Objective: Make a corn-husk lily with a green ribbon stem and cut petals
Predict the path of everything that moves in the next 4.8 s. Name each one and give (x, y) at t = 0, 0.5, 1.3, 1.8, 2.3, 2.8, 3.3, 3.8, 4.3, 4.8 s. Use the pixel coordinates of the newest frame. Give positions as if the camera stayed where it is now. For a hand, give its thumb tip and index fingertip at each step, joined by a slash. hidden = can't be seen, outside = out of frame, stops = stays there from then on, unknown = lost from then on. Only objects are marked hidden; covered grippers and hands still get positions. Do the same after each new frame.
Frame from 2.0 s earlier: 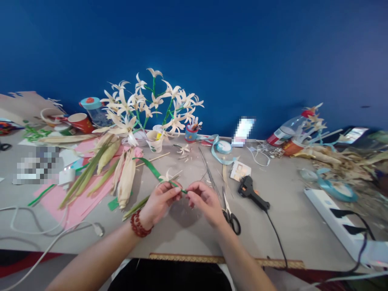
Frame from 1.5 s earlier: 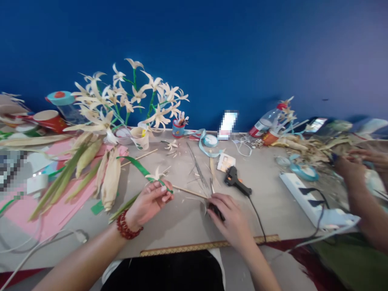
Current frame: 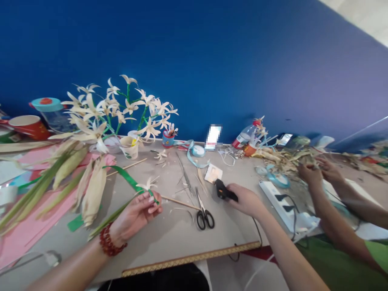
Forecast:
corn-husk lily with green stem: (149, 189) (148, 188) (142, 187) stops
black hot glue gun: (225, 192) (247, 184) (172, 214) (169, 213) (171, 211) (173, 209) (175, 209) (175, 210) (220, 190) (220, 187)
left hand: (156, 199)/(155, 201) (155, 197)/(155, 199) (151, 194)/(151, 197) (151, 195)/(153, 196) (151, 196)/(153, 196) (151, 196)/(153, 195) (150, 196)/(152, 195) (151, 195)/(152, 195) (151, 194)/(150, 195) (150, 192)/(149, 193)
right hand: (232, 199)/(228, 195) (247, 187)/(240, 191) (186, 220)/(187, 226) (183, 218)/(183, 223) (182, 217)/(184, 223) (183, 216)/(186, 223) (184, 217)/(186, 223) (183, 217)/(184, 221) (215, 197)/(215, 195) (228, 195)/(225, 187)

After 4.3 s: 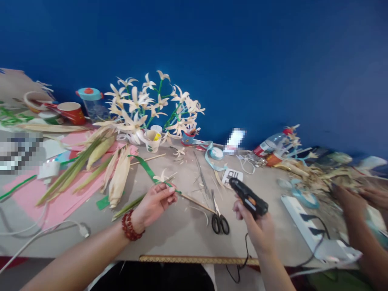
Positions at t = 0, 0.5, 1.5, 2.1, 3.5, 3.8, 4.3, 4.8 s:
black hot glue gun: (249, 197) (239, 194) (239, 197) stops
left hand: (174, 189)/(173, 189) (174, 187)/(172, 188) (176, 190)/(175, 192) (177, 190)/(176, 192) (178, 194)/(180, 195) (178, 196)/(180, 196) (177, 193)/(176, 194) (177, 187)/(175, 189)
right hand: (238, 203)/(237, 201) (247, 204)/(244, 195) (183, 198)/(181, 192) (182, 196)/(182, 194) (185, 197)/(184, 197) (184, 197)/(185, 198) (191, 191)/(187, 189) (184, 197)/(180, 192)

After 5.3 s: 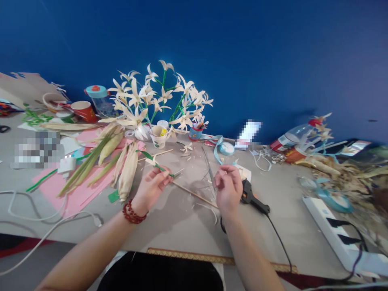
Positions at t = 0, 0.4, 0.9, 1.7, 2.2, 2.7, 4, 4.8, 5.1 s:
corn-husk lily with green stem: (158, 166) (161, 170) (170, 183) (171, 181) (172, 180) (173, 177) (174, 177) (180, 181) (179, 183)
left hand: (170, 173)/(168, 174) (175, 179)/(173, 179) (181, 190)/(182, 191) (182, 191)/(183, 192) (182, 190)/(183, 192) (184, 187)/(181, 187) (184, 190)/(183, 190) (188, 194)/(187, 194) (188, 196)/(187, 198)
right hand: (222, 173)/(222, 170) (195, 185)/(197, 175) (187, 194)/(187, 193) (187, 193)/(187, 195) (187, 194)/(188, 196) (188, 188)/(189, 195) (187, 193)/(189, 196) (191, 185)/(190, 188) (184, 189)/(185, 189)

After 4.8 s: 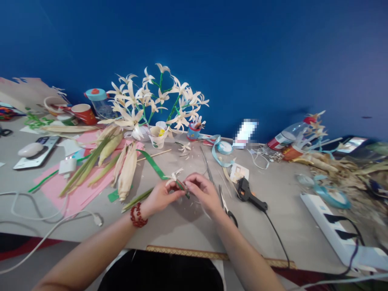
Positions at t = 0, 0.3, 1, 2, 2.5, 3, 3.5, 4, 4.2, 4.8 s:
corn-husk lily with green stem: (177, 179) (177, 181) (173, 176) (172, 182) (170, 175) (173, 177) (175, 177) (172, 179) (172, 179) (171, 182)
left hand: (185, 192)/(184, 192) (185, 194)/(185, 196) (184, 186)/(180, 188) (184, 192)/(184, 193) (180, 184)/(178, 186) (182, 189)/(179, 191) (182, 190)/(181, 194) (182, 192)/(179, 196) (181, 194)/(179, 197) (181, 196)/(179, 199)
right hand: (188, 182)/(187, 186) (181, 187)/(183, 187) (186, 188)/(187, 189) (187, 192)/(188, 193) (189, 191)/(186, 184) (183, 198)/(180, 193) (184, 196)/(184, 197) (183, 197)/(185, 198) (183, 198)/(186, 200) (184, 201)/(187, 204)

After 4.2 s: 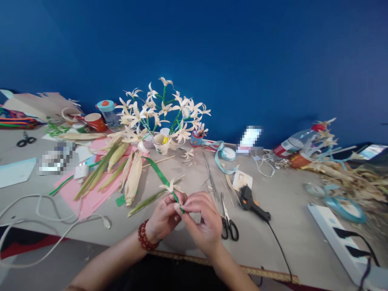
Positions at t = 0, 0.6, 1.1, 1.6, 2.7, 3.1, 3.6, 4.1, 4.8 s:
corn-husk lily with green stem: (173, 191) (172, 193) (166, 197) (160, 202) (165, 199) (169, 198) (181, 179) (185, 160) (180, 196)
left hand: (181, 205)/(179, 207) (181, 207)/(180, 209) (180, 209)/(180, 210) (179, 210)/(180, 209) (181, 209)/(182, 207) (180, 206)/(183, 207) (180, 195)/(182, 192) (170, 196)/(173, 201) (175, 202)/(178, 201)
right hand: (183, 209)/(184, 212) (183, 212)/(185, 216) (185, 215)/(185, 213) (187, 214)/(186, 214) (188, 211)/(187, 211) (188, 210)/(187, 210) (196, 191)/(194, 191) (194, 168)/(194, 168) (184, 208)/(187, 206)

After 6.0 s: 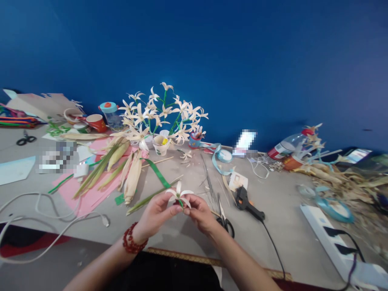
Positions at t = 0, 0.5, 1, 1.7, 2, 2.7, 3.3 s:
corn-husk lily with green stem: (179, 196) (177, 192) (176, 190) (179, 195) (177, 190) (184, 185) (180, 175)
left hand: (181, 205)/(184, 204) (179, 199)/(183, 204) (179, 198)/(183, 201) (180, 203)/(183, 200) (179, 201)/(180, 196) (179, 197)/(182, 197) (176, 194)/(178, 190)
right hand: (184, 211)/(185, 208) (183, 210)/(185, 207) (182, 207)/(185, 205) (182, 207)/(184, 206) (183, 203)/(185, 204) (186, 203)/(183, 199) (190, 190)/(191, 191)

